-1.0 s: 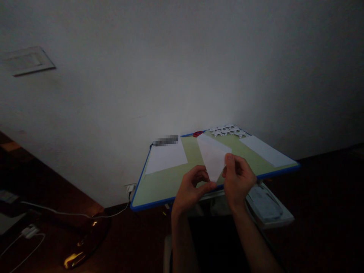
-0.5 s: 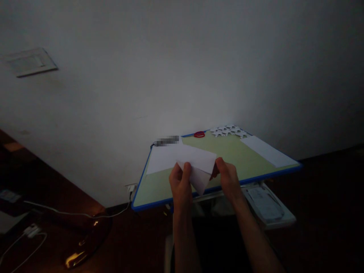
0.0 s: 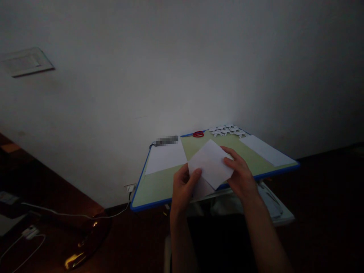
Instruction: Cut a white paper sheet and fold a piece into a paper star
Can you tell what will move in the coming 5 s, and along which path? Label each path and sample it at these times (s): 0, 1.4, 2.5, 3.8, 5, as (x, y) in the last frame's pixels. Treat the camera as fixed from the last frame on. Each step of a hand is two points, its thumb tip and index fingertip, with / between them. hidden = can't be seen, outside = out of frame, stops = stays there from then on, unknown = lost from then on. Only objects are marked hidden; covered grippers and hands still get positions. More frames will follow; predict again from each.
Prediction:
creased white paper piece: (209, 166) (210, 188) (219, 184) (218, 195) (227, 156)
left hand: (201, 169)/(201, 166) (199, 176)/(187, 155) (209, 177)/(211, 179) (205, 178)/(205, 169) (209, 167)/(215, 187)
right hand: (222, 158)/(219, 149) (210, 169)/(210, 173) (224, 174)/(223, 160) (223, 183)/(221, 175) (235, 154)/(238, 150)

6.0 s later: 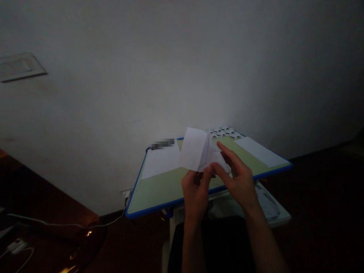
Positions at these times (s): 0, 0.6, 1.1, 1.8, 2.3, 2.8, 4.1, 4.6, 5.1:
creased white paper piece: (201, 152) (209, 151) (212, 153) (213, 156) (213, 157) (213, 158) (190, 165) (215, 168) (232, 186)
left hand: (213, 166)/(213, 168) (207, 166)/(205, 163) (207, 168)/(210, 170) (203, 168)/(207, 169) (204, 169)/(206, 168) (203, 168)/(207, 170) (179, 167)/(183, 175) (196, 169)/(193, 168) (214, 185)/(218, 180)
right hand: (213, 163)/(215, 144) (213, 165)/(215, 163) (209, 167)/(215, 164) (214, 165)/(217, 164) (212, 166)/(216, 163) (211, 167)/(215, 161) (200, 182)/(185, 173) (213, 169)/(212, 167) (227, 188)/(226, 187)

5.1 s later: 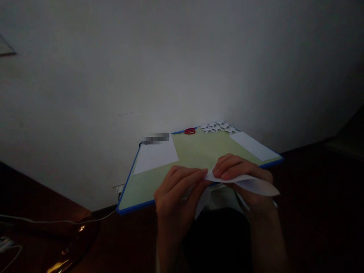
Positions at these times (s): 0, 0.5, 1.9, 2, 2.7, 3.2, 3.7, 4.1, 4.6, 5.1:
creased white paper piece: (227, 180) (217, 187) (219, 203) (219, 204) (209, 193) (209, 192) (208, 195) (214, 200) (220, 203) (217, 195)
left hand: (209, 180)/(213, 174) (212, 184)/(211, 190) (210, 183)/(208, 191) (211, 183)/(208, 192) (206, 179)/(204, 184) (205, 179)/(202, 185) (206, 180)/(202, 187) (210, 181)/(205, 188) (218, 181)/(212, 169) (215, 178)/(215, 175)
right hand: (223, 183)/(221, 181) (225, 169)/(228, 161) (231, 154)/(232, 153) (231, 153)/(233, 152) (235, 158)/(237, 154) (232, 156)/(235, 153) (234, 152)/(234, 151) (236, 147)/(231, 150) (225, 151)/(222, 152) (228, 150)/(225, 149)

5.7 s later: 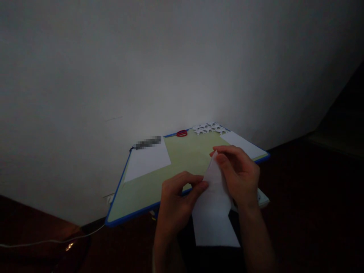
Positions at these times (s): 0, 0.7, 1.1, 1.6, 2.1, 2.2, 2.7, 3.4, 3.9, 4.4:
creased white paper piece: (213, 206) (217, 214) (213, 207) (213, 202) (212, 202) (212, 202) (212, 220) (204, 211) (212, 210) (205, 213)
left hand: (206, 184)/(207, 185) (207, 184)/(205, 187) (205, 183)/(203, 185) (201, 179)/(199, 180) (198, 179)/(194, 179) (199, 179)/(195, 180) (192, 172)/(192, 178) (189, 173)/(190, 178) (173, 169)/(173, 173) (192, 175)/(192, 182)
right hand: (216, 156)/(214, 153) (210, 157)/(212, 172) (206, 159)/(207, 169) (203, 166)/(219, 179) (206, 166)/(222, 180) (207, 165)/(224, 180) (197, 176)/(216, 189) (193, 180)/(197, 186) (197, 179)/(201, 187) (196, 177)/(197, 180)

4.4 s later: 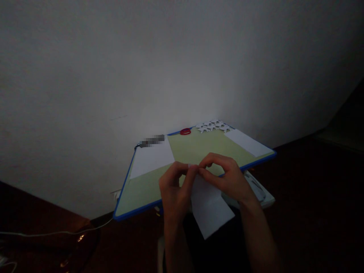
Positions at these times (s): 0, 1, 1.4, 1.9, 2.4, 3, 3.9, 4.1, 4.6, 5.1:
creased white paper piece: (208, 204) (197, 202) (196, 170) (212, 145) (202, 152) (202, 150) (188, 148) (191, 147) (204, 160) (201, 159)
left hand: (196, 168)/(195, 174) (159, 168)/(157, 174) (190, 175)/(192, 176) (192, 167)/(191, 162) (192, 158)/(193, 159) (190, 161)/(190, 162) (177, 159)/(177, 163) (179, 160)/(179, 163) (189, 166)/(191, 172) (189, 165)/(190, 169)
right hand: (199, 169)/(200, 173) (214, 178)/(215, 184) (215, 151)/(207, 168) (219, 146)/(220, 147) (212, 152)/(213, 156) (214, 151)/(217, 153) (195, 155)/(195, 169) (202, 153)/(197, 169) (216, 148)/(225, 133) (212, 152)/(215, 144)

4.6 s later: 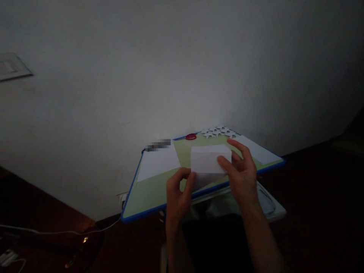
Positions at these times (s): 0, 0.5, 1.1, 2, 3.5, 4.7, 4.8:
creased white paper piece: (208, 168) (205, 166) (210, 166) (194, 177) (197, 178) (206, 180) (204, 178)
left hand: (194, 173)/(195, 179) (194, 172)/(194, 176) (199, 184)/(194, 168) (189, 173)/(186, 167) (188, 164)/(190, 164) (203, 174)/(200, 162) (202, 174)/(201, 165)
right hand: (219, 157)/(228, 143) (216, 161)/(219, 153) (220, 161)/(230, 141) (213, 172)/(214, 152) (210, 173)/(206, 162) (206, 171)/(207, 171) (207, 169)/(208, 171)

